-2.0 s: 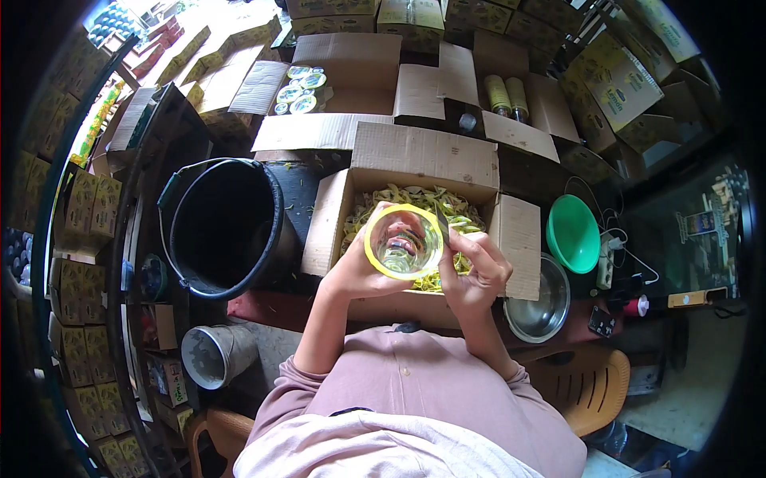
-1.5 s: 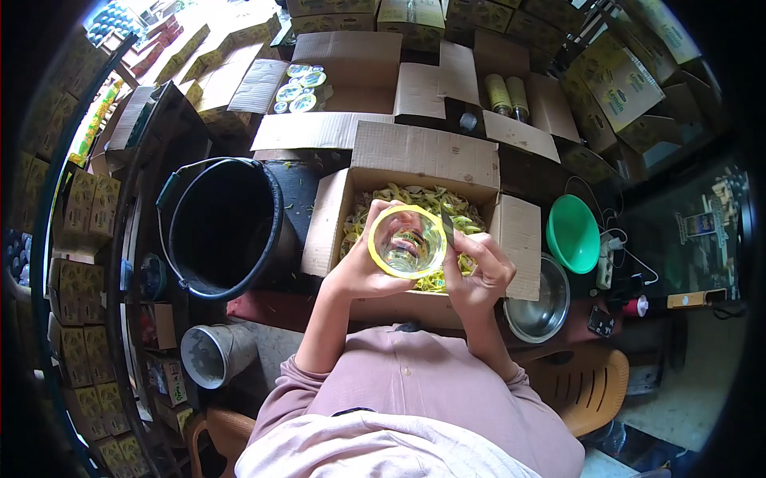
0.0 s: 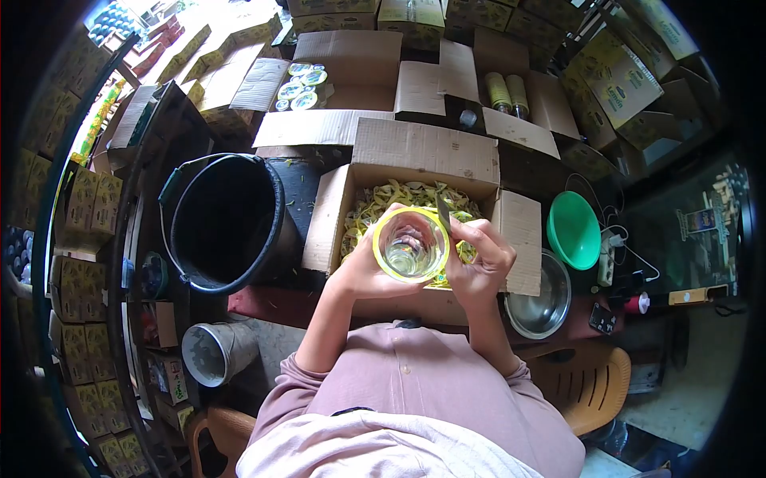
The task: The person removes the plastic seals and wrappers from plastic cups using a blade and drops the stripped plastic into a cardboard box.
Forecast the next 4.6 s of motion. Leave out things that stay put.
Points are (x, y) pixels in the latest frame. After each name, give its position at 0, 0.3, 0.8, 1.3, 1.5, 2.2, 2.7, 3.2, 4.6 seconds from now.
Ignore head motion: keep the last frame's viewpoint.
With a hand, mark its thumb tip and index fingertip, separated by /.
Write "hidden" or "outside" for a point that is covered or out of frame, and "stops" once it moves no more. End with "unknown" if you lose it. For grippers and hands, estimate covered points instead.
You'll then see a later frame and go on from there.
clear plastic cup with yellow rim: (410, 245) (411, 248) (405, 229) (407, 237) (404, 234) (410, 235) (413, 249) (408, 238) (414, 231)
metal blade: (444, 216) (440, 217) (449, 223) (457, 220) (452, 231) (455, 226) (446, 215) (449, 216) (456, 212)
left hand: (424, 280)/(427, 229) (421, 282)/(424, 228) (425, 266)/(410, 203) (418, 272)/(415, 209) (420, 268)/(411, 204) (424, 271)/(415, 207) (417, 286)/(424, 223) (418, 263)/(411, 205) (423, 264)/(413, 205)
right hand: (445, 235)/(448, 217) (442, 234)/(445, 215) (445, 240)/(450, 226) (451, 238)/(457, 228) (446, 246)/(453, 236) (446, 244)/(453, 234) (447, 236)/(450, 219) (447, 239)/(452, 221) (452, 236)/(461, 211)

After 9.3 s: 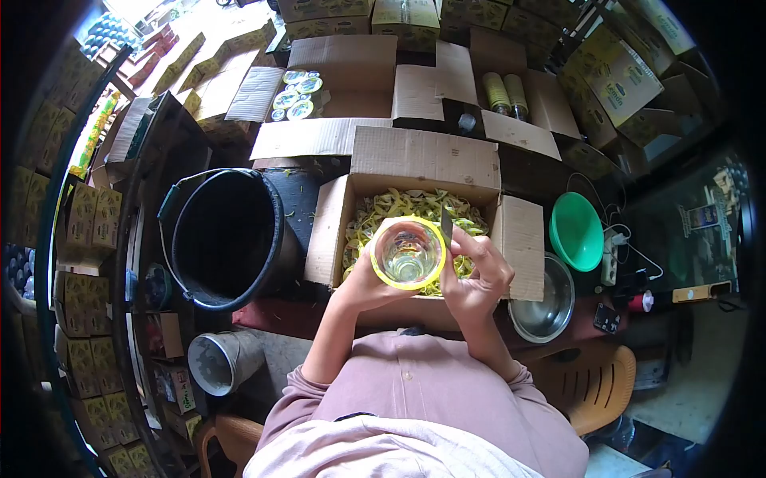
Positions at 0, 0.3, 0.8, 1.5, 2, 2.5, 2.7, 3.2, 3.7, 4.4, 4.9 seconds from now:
clear plastic cup with yellow rim: (408, 253) (402, 246) (411, 260) (409, 259) (413, 274) (404, 266) (411, 272) (408, 257) (408, 256) (407, 261) (412, 272)
metal blade: (446, 228) (446, 238) (456, 236) (453, 255) (457, 246) (446, 257) (448, 247) (452, 245) (448, 247) (451, 255) (450, 246)
left hand: (427, 285)/(418, 229) (425, 281)/(407, 218) (427, 295)/(414, 228) (429, 290)/(410, 237) (430, 308)/(417, 245) (430, 297)/(414, 240) (427, 304)/(419, 244) (425, 282)/(410, 226) (426, 285)/(409, 229) (426, 293)/(412, 232) (421, 306)/(421, 247)
right hand: (445, 248)/(452, 225) (443, 255)/(451, 234) (450, 258)/(460, 237) (451, 270)/(456, 254) (453, 267)/(462, 248) (444, 274)/(451, 257) (446, 268)/(452, 247) (448, 266)/(456, 248) (445, 266)/(451, 248) (445, 271)/(455, 256) (449, 268)/(454, 247)

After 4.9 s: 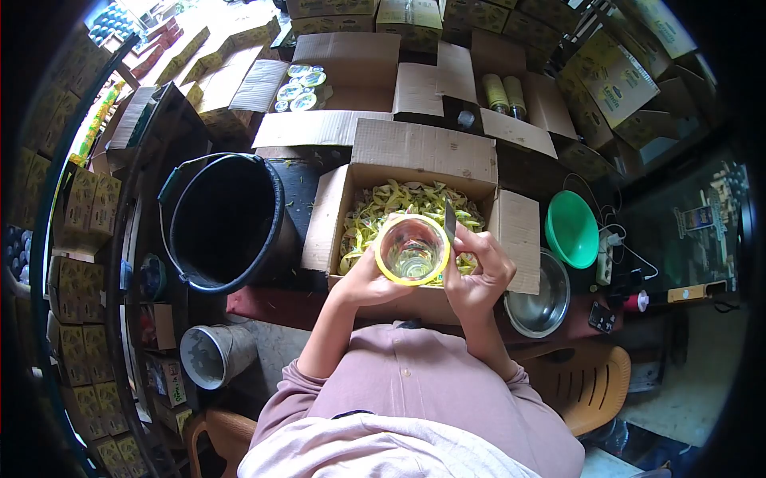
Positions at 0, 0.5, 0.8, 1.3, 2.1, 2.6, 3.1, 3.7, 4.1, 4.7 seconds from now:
clear plastic cup with yellow rim: (412, 250) (404, 241) (402, 239) (407, 241) (408, 236) (412, 246) (409, 235) (411, 239) (413, 245) (393, 246)
left hand: (420, 284)/(420, 225) (428, 271)/(415, 213) (427, 269)/(412, 211) (430, 273)/(419, 216) (427, 269)/(412, 209) (429, 277)/(419, 217) (427, 266)/(411, 205) (426, 272)/(418, 212) (425, 277)/(421, 218) (404, 270)/(402, 213)
right hand: (448, 245)/(453, 222) (443, 251)/(454, 232) (441, 253)/(453, 236) (443, 246)/(450, 230) (445, 249)/(450, 231) (448, 245)/(450, 226) (448, 247)/(453, 231) (454, 242)/(462, 227) (449, 241)/(454, 222) (453, 227)/(461, 201)

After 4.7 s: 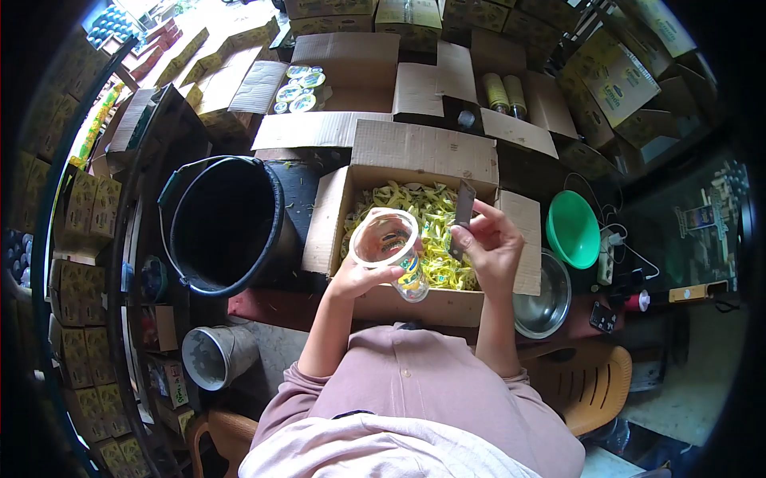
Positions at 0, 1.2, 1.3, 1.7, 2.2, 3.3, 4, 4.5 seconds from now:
clear plastic cup with yellow rim: (393, 250) (314, 259) (287, 250) (227, 241) (207, 253) (472, 102) (468, 112) (466, 118)
metal blade: (462, 216) (501, 275) (499, 283) stops
left hand: (404, 274)/(402, 217) (330, 279)/(305, 226) (275, 260)/(271, 220) (213, 239)/(235, 226) (99, 451)/(105, 428) (207, 228)/(208, 227) (224, 230)/(219, 227) (227, 234)/(220, 230)
right hand: (453, 230)/(461, 204) (476, 270)/(495, 251) (418, 267)/(436, 239) (233, 253)/(233, 216) (220, 262)/(209, 236) (475, 98)/(490, 93) (433, 89)/(438, 77) (292, 114)/(318, 87)

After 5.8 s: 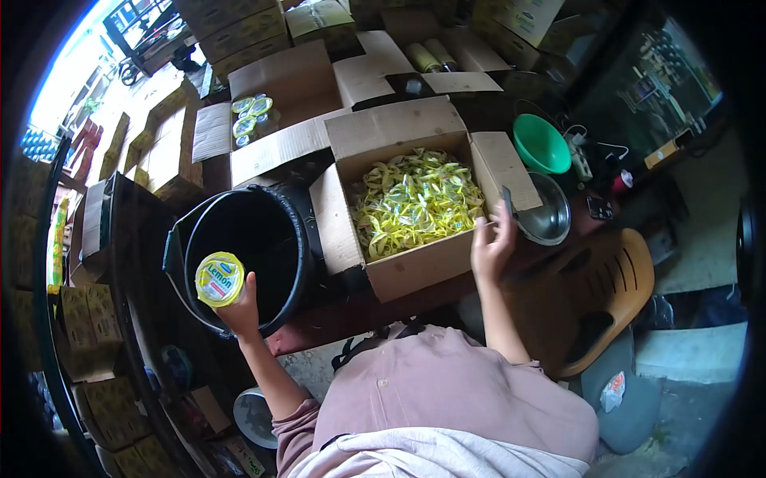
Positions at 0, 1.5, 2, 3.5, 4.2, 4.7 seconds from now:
metal blade: (509, 202) (240, 275) (242, 276) (223, 241) (229, 274) (231, 274)
sealed cup with yellow lemon lid: (220, 280) (242, 285) (243, 285) (234, 277) stops
left hand: (251, 274)/(221, 269) (265, 292)/(245, 270) (268, 295)/(246, 269) (256, 279)/(218, 267) (254, 272)/(213, 269) (255, 272)/(215, 269)
right hand: (483, 219)/(498, 206) (265, 264)/(238, 279) (270, 264)/(241, 279) (247, 241)/(224, 232) (254, 277)/(233, 271) (257, 278)/(237, 272)

